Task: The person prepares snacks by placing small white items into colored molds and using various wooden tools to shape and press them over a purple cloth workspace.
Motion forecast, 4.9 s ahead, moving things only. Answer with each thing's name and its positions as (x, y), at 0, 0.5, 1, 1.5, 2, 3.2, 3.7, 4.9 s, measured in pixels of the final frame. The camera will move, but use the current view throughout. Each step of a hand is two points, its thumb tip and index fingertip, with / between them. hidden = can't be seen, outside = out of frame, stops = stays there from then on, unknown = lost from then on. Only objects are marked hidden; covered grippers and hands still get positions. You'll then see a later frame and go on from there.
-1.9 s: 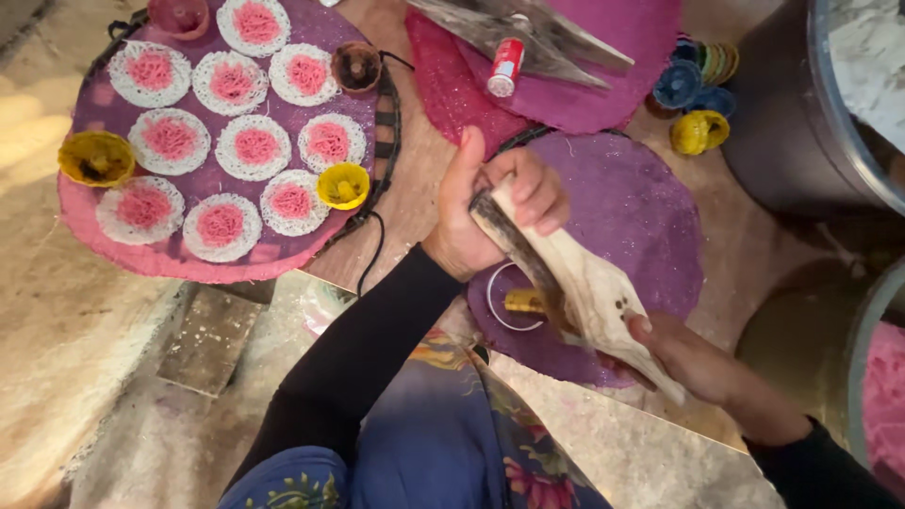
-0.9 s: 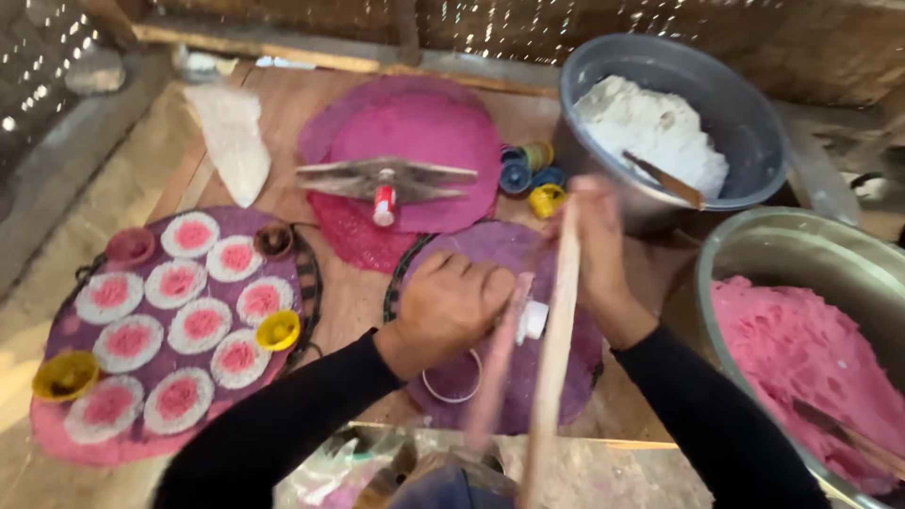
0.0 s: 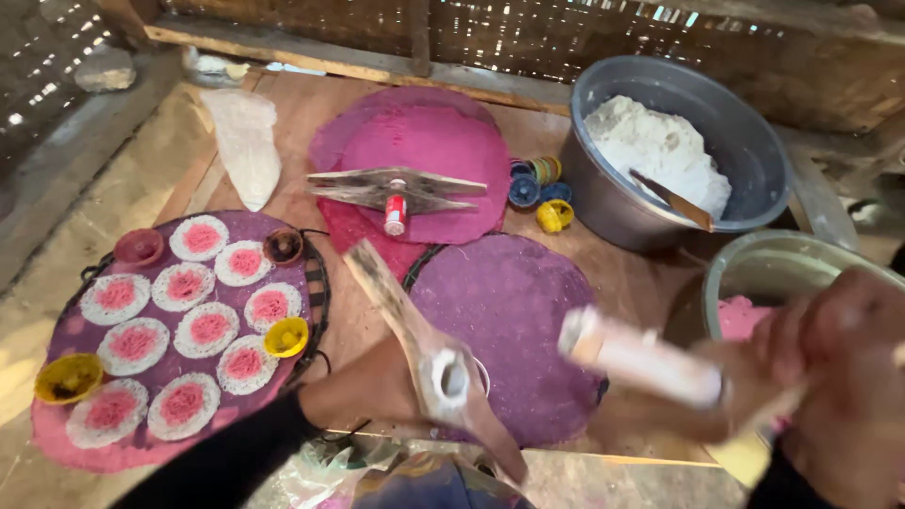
pale wooden press plunger: (735, 389) (541, 248) (524, 227) (521, 237) (514, 235) (470, 214) (485, 231) (579, 381)
wooden press handle with gold tube: (445, 375) (463, 360) (542, 342) (600, 310) (597, 295) (557, 273) (554, 295) (444, 264)
wooden-handled spatula: (672, 199) (672, 199) (643, 196) (737, 152) (714, 134) (717, 313) (626, 339) (659, 192)
left hand: (450, 434)/(469, 389) (484, 384)/(496, 343) (552, 329)/(539, 310) (561, 307)/(551, 297) (550, 299)/(547, 287) (562, 233)/(541, 234) (613, 260)/(597, 250) (468, 270)/(478, 244)
right hand: (875, 305)/(840, 358) (603, 227)/(583, 226) (661, 198)/(672, 198) (690, 134)/(691, 136) (668, 125)/(655, 125) (661, 322)/(629, 278) (634, 343)/(629, 321) (610, 333)/(520, 346)

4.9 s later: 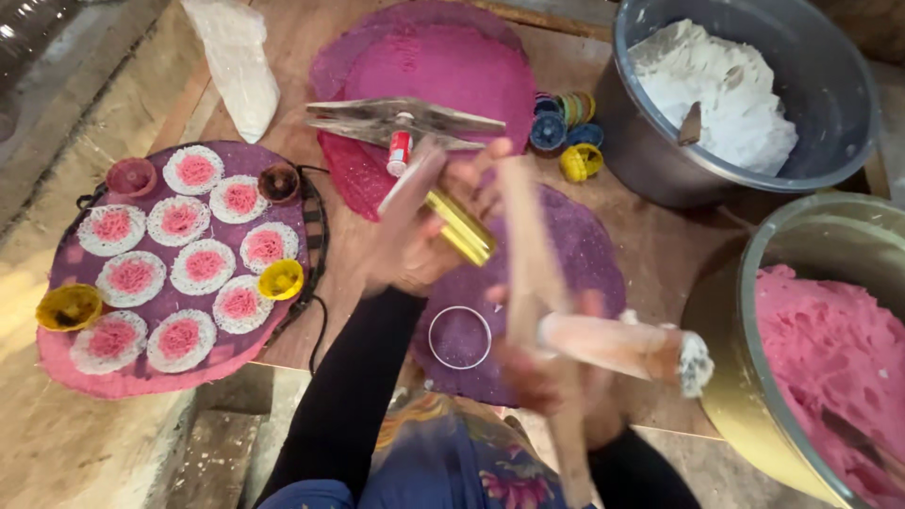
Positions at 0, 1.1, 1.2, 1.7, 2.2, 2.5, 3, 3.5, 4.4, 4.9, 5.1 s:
pale wooden press plunger: (559, 336) (553, 377) (544, 358) (548, 321) (504, 314) (501, 317) (494, 322) (516, 322) (490, 319) (496, 297) (444, 288)
wooden press handle with gold tube: (421, 201) (489, 381) (474, 361) (457, 337) (457, 340) (459, 338) (454, 342) (476, 338) (454, 329) (452, 314) (403, 315)
left hand: (447, 209)/(462, 180) (510, 419)/(502, 385) (506, 399)/(507, 350) (288, 228)/(386, 192) (336, 260)/(379, 254) (347, 240)/(376, 258) (346, 248)/(371, 266) (384, 249)/(397, 271) (365, 241)/(382, 268) (481, 342)/(481, 299) (441, 327)/(432, 284)
right hand: (600, 287)/(499, 296) (530, 439)/(566, 322) (562, 422)/(540, 328) (597, 358)/(556, 370) (574, 338)/(550, 354) (563, 343)/(561, 369) (552, 348)/(548, 370) (564, 355)/(587, 381) (539, 352)/(563, 368) (517, 385)/(515, 354) (465, 391)/(461, 337)

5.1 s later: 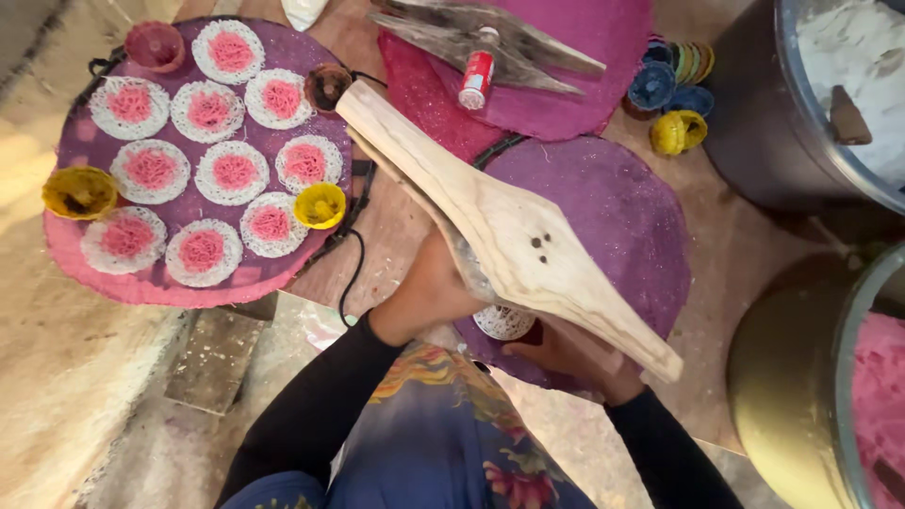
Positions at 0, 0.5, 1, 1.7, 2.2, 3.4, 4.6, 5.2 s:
pale wooden press plunger: (523, 247) (481, 235) (489, 199) (565, 200) (535, 196) (517, 211) (450, 174) (449, 167)
wooden press handle with gold tube: (470, 269) (434, 256) (441, 225) (522, 226) (496, 217) (483, 225) (420, 216) (424, 209)
white ring mold: (505, 311) hidden hidden (485, 215) (485, 215) (485, 215) (497, 225) (499, 221)
left hand: (511, 290)/(509, 239) (481, 274)/(472, 227) (485, 235)/(470, 193) (391, 102)/(436, 127) (387, 99)/(410, 137) (382, 119)/(396, 157) (485, 207)/(447, 148) (484, 203)/(457, 152)
right hand: (509, 352)/(512, 295) (506, 318)/(502, 259) (613, 207)/(563, 191) (620, 235)/(605, 274) (581, 241)/(586, 251) (554, 251)/(577, 261) (488, 265)/(477, 231) (494, 272)/(485, 241)

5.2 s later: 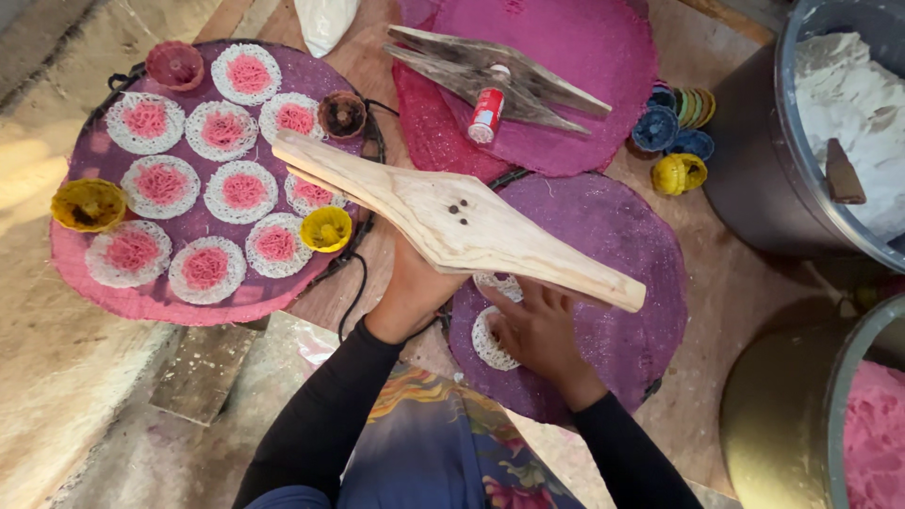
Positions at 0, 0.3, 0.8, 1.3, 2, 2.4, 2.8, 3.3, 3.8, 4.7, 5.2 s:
pale wooden press plunger: (455, 219) (455, 223) (450, 221) (449, 243) (843, 315) (806, 286) (806, 370) (750, 429) (551, 357) (796, 438) (659, 229)
wooden press handle with gold tube: (428, 259) (431, 263) (430, 264) (434, 288) (765, 317) (761, 275) (742, 365) (700, 405) (516, 389) (542, 354) (577, 387)
white ring mold: (502, 277) (503, 278) (507, 280) (565, 381) (525, 285) stops
round tray with purple cloth: (566, 297) (566, 297) (566, 297) (566, 297) (566, 297) (550, 300) (536, 328) (587, 303) (583, 284) stops
left hand: (488, 257)/(464, 205) (490, 261)/(465, 206) (485, 264)/(456, 210) (493, 283)/(472, 236) (505, 470)/(505, 453) (504, 418)/(508, 422) (457, 402)/(465, 387) (492, 286)/(491, 295) (579, 407)/(595, 340) (525, 393)/(520, 353) (649, 382)/(661, 332)
right hand: (494, 320)/(487, 288) (505, 317)/(502, 285) (489, 303)/(518, 252) (545, 413)/(601, 347) (689, 364)/(706, 335) (690, 324)/(694, 300) (668, 399)/(670, 383) (626, 444)/(640, 441) (587, 442)/(611, 397) (766, 410)/(816, 408) (717, 220)/(688, 207)

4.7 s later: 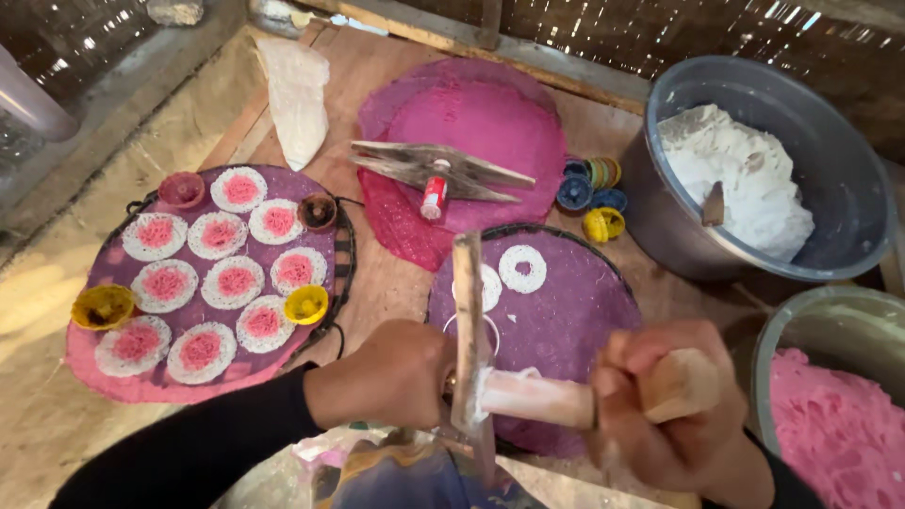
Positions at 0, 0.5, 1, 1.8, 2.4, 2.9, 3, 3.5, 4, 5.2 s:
pale wooden press plunger: (636, 396) (549, 266) (463, 232) (505, 195) (458, 209) (499, 184) (507, 181) (512, 163) (502, 194) (496, 186)
wooden press handle with gold tube: (470, 382) (470, 384) (483, 342) (527, 310) (504, 302) (540, 270) (547, 273) (554, 242) (549, 259) (537, 264)
wooden-handled spatula: (713, 205) (713, 205) (713, 205) (713, 222) (843, 165) (784, 154) (760, 166) (779, 200) (722, 307) (594, 324)
left hand: (458, 418)/(452, 384) (531, 375)/(524, 330) (497, 309)/(475, 283) (520, 272)/(504, 243) (477, 277)/(464, 265) (525, 254)/(523, 232) (536, 261)/(548, 232) (562, 222)/(556, 196) (563, 255)/(558, 226) (549, 229)/(504, 207)
right hand: (617, 380)/(640, 367) (614, 257)/(590, 251) (563, 315)/(567, 298) (697, 216)/(718, 222) (776, 134)/(786, 135) (732, 138)/(722, 136) (713, 151)/(701, 147) (782, 212)/(789, 210) (723, 333)/(706, 281) (599, 348)/(590, 333)

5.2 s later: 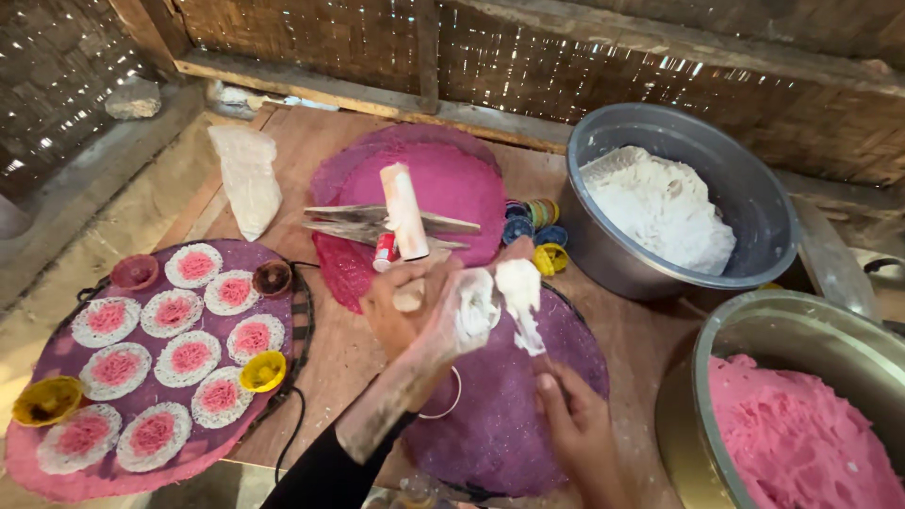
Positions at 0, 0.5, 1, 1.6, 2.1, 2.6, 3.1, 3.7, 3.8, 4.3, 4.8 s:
pale wooden press plunger: (410, 243) (397, 228) (445, 436) (567, 426) (488, 498) (551, 370) (449, 354) (435, 361) (439, 361) (453, 361) (424, 369)
wooden press handle with gold tube: (460, 314) (388, 294) (303, 337) (400, 428) outside (486, 395) (411, 381) (402, 381) (405, 383) (416, 374) (395, 388)
wooden-handled spatula: (542, 361) (634, 315) (583, 187) stops
left hand: (465, 279)/(422, 262) (421, 294)/(390, 258) (328, 377)/(341, 331) (425, 447)/(418, 409) outside/(442, 505) (363, 376)/(374, 261) (290, 290)/(333, 288) (300, 295)/(324, 311) (304, 299)/(328, 314) (335, 296)/(346, 317) (304, 313)/(320, 327)
right hand: (543, 386)/(535, 372) (650, 272)/(632, 264) (525, 378)/(493, 371) (529, 475)/(574, 386) outside/(487, 441) (596, 433)/(565, 446) (518, 365)/(495, 396) (490, 374)/(494, 413) (492, 375)/(503, 416) (497, 377)/(534, 405) (470, 382)/(504, 416)

